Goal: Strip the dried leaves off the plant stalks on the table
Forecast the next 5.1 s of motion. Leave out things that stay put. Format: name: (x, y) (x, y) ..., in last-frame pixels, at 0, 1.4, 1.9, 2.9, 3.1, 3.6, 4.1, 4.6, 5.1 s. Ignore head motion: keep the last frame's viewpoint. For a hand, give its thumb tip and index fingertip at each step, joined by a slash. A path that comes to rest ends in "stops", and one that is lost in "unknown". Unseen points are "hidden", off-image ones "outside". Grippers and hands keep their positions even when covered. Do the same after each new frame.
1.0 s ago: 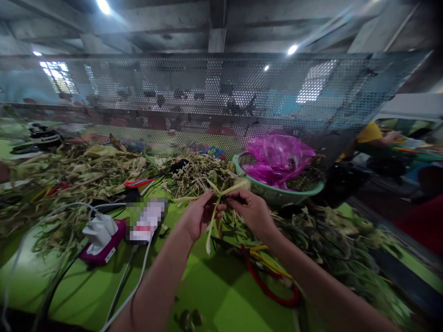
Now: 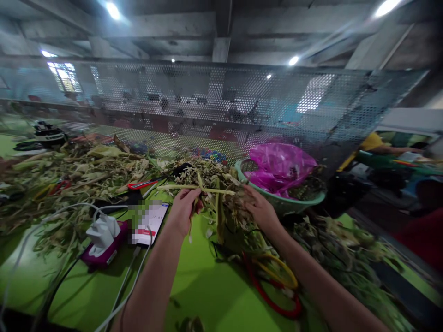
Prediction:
pale green stalk with narrow dried leaves: (202, 191) (219, 202) (213, 202) (219, 207) (226, 208) (224, 205) (224, 208) (228, 207) (232, 210)
left hand: (203, 190)/(200, 193) (222, 205)/(224, 205) (220, 205)/(218, 206) (223, 208)/(223, 209) (227, 215)/(232, 217) (225, 205)/(227, 208) (228, 215)/(231, 216) (233, 222)/(233, 222) (232, 219)/(237, 222)
right hand: (242, 201)/(242, 187) (233, 210)/(228, 204) (216, 236)/(207, 233) (230, 215)/(232, 220) (233, 207)/(234, 214) (236, 201)/(235, 208) (232, 212)/(223, 209) (228, 209)/(233, 204) (243, 198)/(243, 197)

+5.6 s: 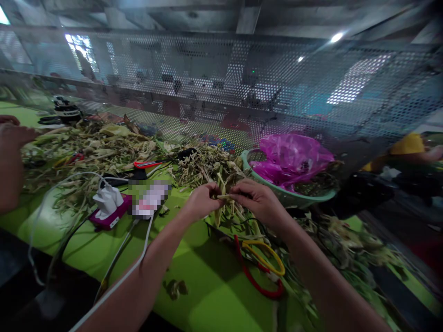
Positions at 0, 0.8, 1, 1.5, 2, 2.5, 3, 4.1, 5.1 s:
pale green stalk with narrow dried leaves: (224, 196) (219, 195) (218, 191) (214, 187) (215, 186) (217, 187) (219, 191) (227, 194) (223, 186)
left hand: (224, 202)/(220, 199) (225, 208)/(225, 203) (225, 196)/(220, 194) (215, 179)/(211, 183) (213, 180)/(210, 182) (218, 182)/(215, 186) (217, 180)/(214, 190) (234, 201)/(233, 201) (223, 184)/(227, 189)
right hand: (231, 196)/(229, 198) (228, 202)/(218, 196) (228, 198)/(220, 192) (213, 206)/(218, 204) (218, 208)/(219, 214) (224, 194)/(224, 192) (231, 191)/(231, 192) (236, 186)/(241, 192) (235, 185)/(234, 184)

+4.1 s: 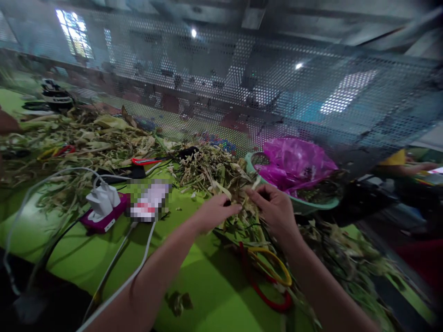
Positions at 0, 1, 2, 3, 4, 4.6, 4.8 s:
pale green stalk with narrow dried leaves: (235, 198) (232, 191) (229, 189) (223, 192) (231, 195) stops
left hand: (244, 207)/(242, 207) (233, 188)/(236, 193) (229, 186)/(229, 188) (225, 184)/(222, 192) (233, 189)/(229, 198) (234, 198)/(236, 194) (235, 196)/(234, 194)
right hand: (246, 191)/(250, 197) (246, 190)/(243, 188) (241, 194)/(242, 197) (230, 203)/(238, 212) (240, 193)/(243, 195) (244, 192)/(245, 191) (239, 196)/(238, 191)

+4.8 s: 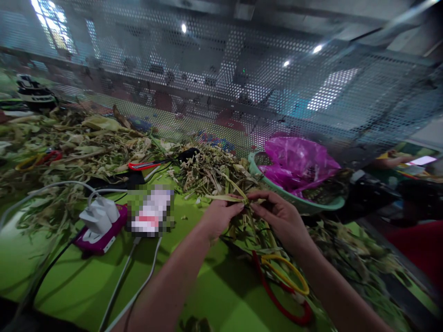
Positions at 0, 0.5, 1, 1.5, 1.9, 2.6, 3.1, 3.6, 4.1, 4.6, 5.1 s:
pale green stalk with narrow dried leaves: (246, 202) (246, 202) (248, 204) (247, 204) (247, 205) (252, 211) (247, 201) (245, 205) (238, 196) (241, 200) (250, 203)
left hand: (248, 205)/(246, 202) (246, 209)/(250, 202) (247, 211)/(248, 205) (244, 208)/(246, 206) (247, 210)/(246, 207) (251, 219)/(260, 215) (248, 204)/(245, 200) (251, 208)/(246, 212) (241, 197)/(238, 198) (244, 199)/(241, 201) (253, 205)/(250, 206)
right hand: (252, 205)/(249, 198) (252, 206)/(252, 200) (253, 206)/(252, 201) (256, 204)/(252, 199) (255, 202)/(253, 199) (255, 200)/(255, 202) (254, 202)/(253, 202) (254, 202)/(254, 205) (252, 205)/(254, 208) (247, 206)/(246, 210) (256, 201)/(254, 198)

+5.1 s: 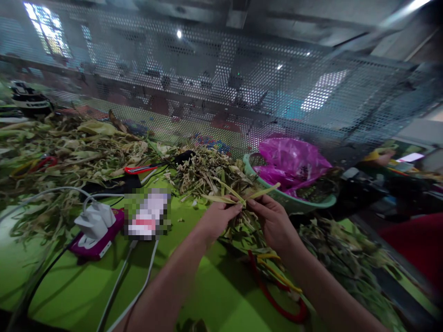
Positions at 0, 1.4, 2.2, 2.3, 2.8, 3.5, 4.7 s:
pale green stalk with narrow dried leaves: (244, 203) (229, 195) (240, 201) (241, 202) (243, 202) (243, 207) (232, 205)
left hand: (246, 205)/(244, 206) (234, 196)/(229, 195) (241, 203)/(239, 204) (242, 205)/(241, 207) (245, 206)/(248, 209) (246, 217)/(251, 216) (238, 209)/(240, 211)
right hand: (249, 201)/(248, 198) (240, 211)/(236, 208) (245, 202)/(241, 198) (246, 202)/(246, 200) (248, 199)/(248, 200) (248, 202)/(249, 205) (239, 214)/(233, 199)

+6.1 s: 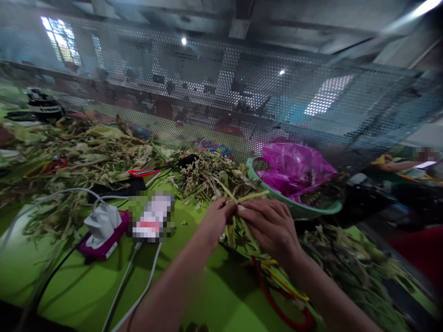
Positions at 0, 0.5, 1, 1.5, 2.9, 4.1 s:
pale green stalk with narrow dried leaves: (236, 204) (245, 207) (240, 204) (239, 206) (247, 216) (249, 217)
left hand: (241, 204)/(239, 206) (247, 209)/(248, 208) (240, 204)/(240, 204) (238, 208)/(240, 208) (253, 221)/(251, 221) (250, 227)/(247, 220)
right hand: (248, 218)/(237, 213) (251, 207)/(253, 209) (246, 209)/(251, 209) (250, 210)/(249, 206) (259, 204)/(259, 203) (257, 220)/(262, 231)

